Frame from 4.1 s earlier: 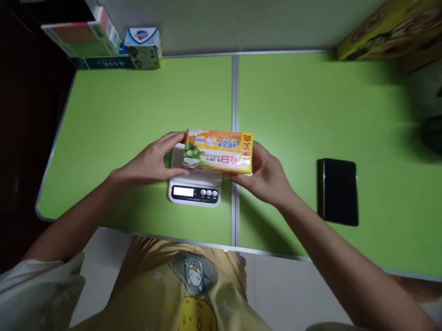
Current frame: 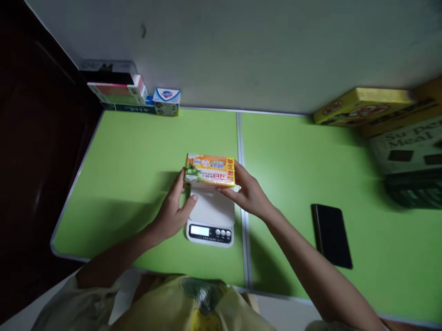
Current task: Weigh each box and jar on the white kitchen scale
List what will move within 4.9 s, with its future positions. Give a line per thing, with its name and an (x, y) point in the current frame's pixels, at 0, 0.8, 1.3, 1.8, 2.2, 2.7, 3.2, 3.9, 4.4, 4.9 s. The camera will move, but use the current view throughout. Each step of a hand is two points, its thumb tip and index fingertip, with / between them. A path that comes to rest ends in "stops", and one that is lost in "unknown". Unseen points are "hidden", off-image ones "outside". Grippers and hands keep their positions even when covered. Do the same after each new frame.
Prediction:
orange and yellow laundry soap pack: (210, 171) (164, 95) (167, 83) stops
dark green jar: (414, 188) (414, 188) (414, 188) (414, 188) (414, 188) (414, 188) outside (361, 196) (223, 193) (224, 193)
left hand: (194, 194)/(186, 166) (156, 103)/(152, 94) (157, 86)/(150, 77) (163, 91)/(157, 82) (180, 132)/(180, 120) (340, 221)/(340, 212) outside (328, 241)/(391, 199) (195, 231)/(197, 198) (183, 227)/(176, 196)
right hand: (217, 188)/(220, 159) (168, 111)/(175, 90) (171, 95)/(175, 78) (175, 106)/(176, 93) (198, 147)/(195, 139) (348, 210)/(336, 199) outside (348, 220)/(386, 191) (212, 222)/(242, 179) (266, 235)/(289, 198)

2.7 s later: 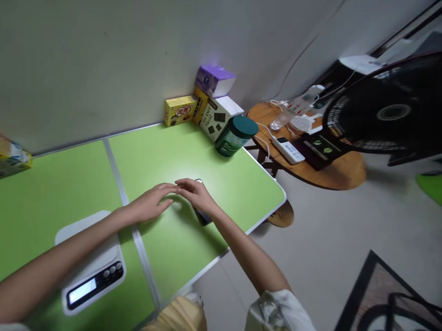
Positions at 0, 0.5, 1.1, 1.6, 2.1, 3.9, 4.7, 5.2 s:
dark green jar: (235, 136) (242, 132) (177, 175) (80, 236) (73, 237) outside hidden hidden
left hand: (172, 200)/(179, 191) (228, 150)/(225, 131) (149, 228)/(138, 184) (53, 306)/(21, 272) (34, 314)/outside outside (199, 149)/(198, 136) (214, 70)/(221, 68)
right hand: (176, 189)/(174, 183) (230, 145)/(248, 130) (156, 203)/(168, 170) (48, 286)/(68, 218) (106, 258)/(125, 207) outside (204, 143)/(205, 141) unknown

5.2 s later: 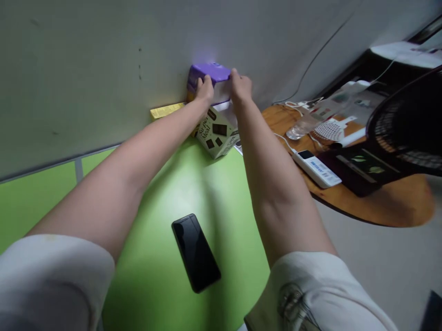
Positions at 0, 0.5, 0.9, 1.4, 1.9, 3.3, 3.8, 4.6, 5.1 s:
purple tissue pack: (211, 81) (176, 142) (53, 296) (17, 320) outside outside outside stops
white Super Meal box: (218, 131) (218, 131) (218, 131) (218, 131) (218, 131) (218, 131) (218, 131) (218, 131) (221, 121)
left hand: (205, 72)/(216, 69) (145, 183)/(139, 150) outside outside outside outside outside (198, 185)/(212, 165) (213, 141)/(234, 119)

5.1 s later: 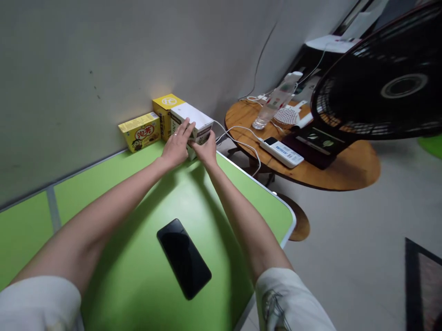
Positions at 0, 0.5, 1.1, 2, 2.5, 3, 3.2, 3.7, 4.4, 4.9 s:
white Super Meal box: (191, 127) (152, 207) outside outside outside outside outside outside stops
flat yellow snack box: (140, 131) (140, 131) (140, 131) (140, 131) (140, 131) (140, 131) (140, 131) (140, 131) (140, 131) (150, 134)
left hand: (184, 147)/(197, 124) (63, 298)/(64, 221) outside outside unknown
right hand: (189, 143)/(204, 129) (125, 277)/(128, 221) outside outside outside outside outside outside (156, 153)/(150, 137) (152, 135)/(145, 127)

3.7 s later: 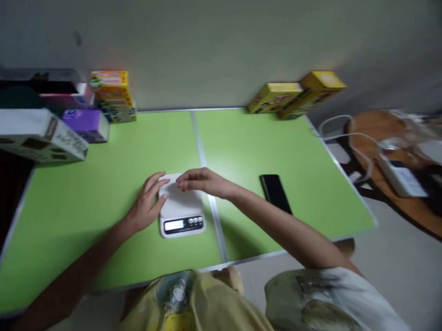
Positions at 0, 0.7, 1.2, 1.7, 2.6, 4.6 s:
flat yellow snack box: (274, 97) (274, 97) (282, 95) (234, 157) (184, 191) (38, 166)
left hand: (164, 194)/(170, 182) (277, 110)/(286, 87) (275, 98)/(285, 86) (222, 159)/(226, 142) (152, 209)/(145, 179) (12, 171)/(9, 164)
right hand: (179, 186)/(174, 184) (299, 113)/(301, 96) (294, 95)/(291, 85) (267, 164)/(269, 145) (220, 202)/(219, 180) (73, 175)/(81, 155)

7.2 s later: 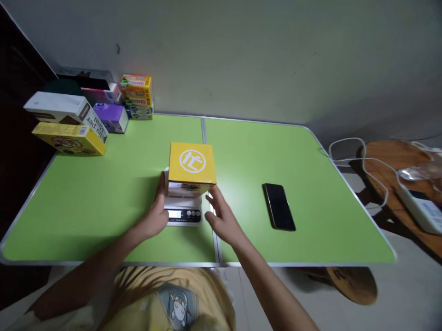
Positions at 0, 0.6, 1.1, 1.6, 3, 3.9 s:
tall yellow WATER box: (191, 171) (196, 171) (201, 173) (74, 165) (42, 147) (42, 147)
left hand: (166, 212)/(162, 174) (145, 214)/(136, 177) (169, 214)/(167, 175) (62, 183)/(63, 174) (76, 198)/(62, 191) (154, 167)/(163, 165)
right hand: (207, 214)/(209, 177) (229, 219)/(235, 191) (196, 205)/(198, 187) (99, 205)/(102, 167) (112, 229)/(97, 210) (204, 173)/(199, 166)

